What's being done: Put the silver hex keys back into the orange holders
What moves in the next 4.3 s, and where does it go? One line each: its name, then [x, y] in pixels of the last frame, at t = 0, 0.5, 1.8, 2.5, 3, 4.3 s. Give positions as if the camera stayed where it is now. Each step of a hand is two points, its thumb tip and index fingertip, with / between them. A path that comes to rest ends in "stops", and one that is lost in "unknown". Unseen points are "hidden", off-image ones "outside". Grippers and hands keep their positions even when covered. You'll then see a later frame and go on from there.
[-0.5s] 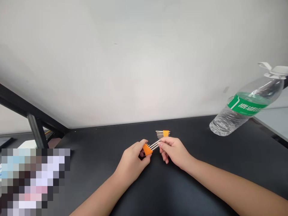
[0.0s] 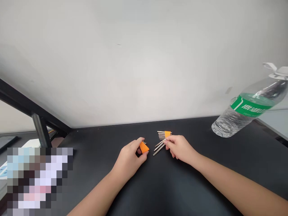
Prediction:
orange hex key holder: [144, 148] [145, 148] [149, 148] [159, 157] [159, 159] [149, 149]
bunch of large silver hex keys: [160, 146] [160, 148] [162, 150] hidden hidden [165, 152]
bunch of small silver hex keys: [145, 143] [146, 143] [150, 144] [152, 156] hidden [164, 141]
left hand: [144, 151]/[145, 141] [145, 152]/[146, 141] [151, 153]/[150, 141] [160, 163]/[156, 150] [160, 163]/[160, 154] [151, 153]/[148, 148]
right hand: [164, 140]/[168, 149] [166, 142]/[170, 147] [167, 151]/[167, 152] [160, 152]/[158, 154] [157, 154]/[163, 159] [168, 136]/[173, 144]

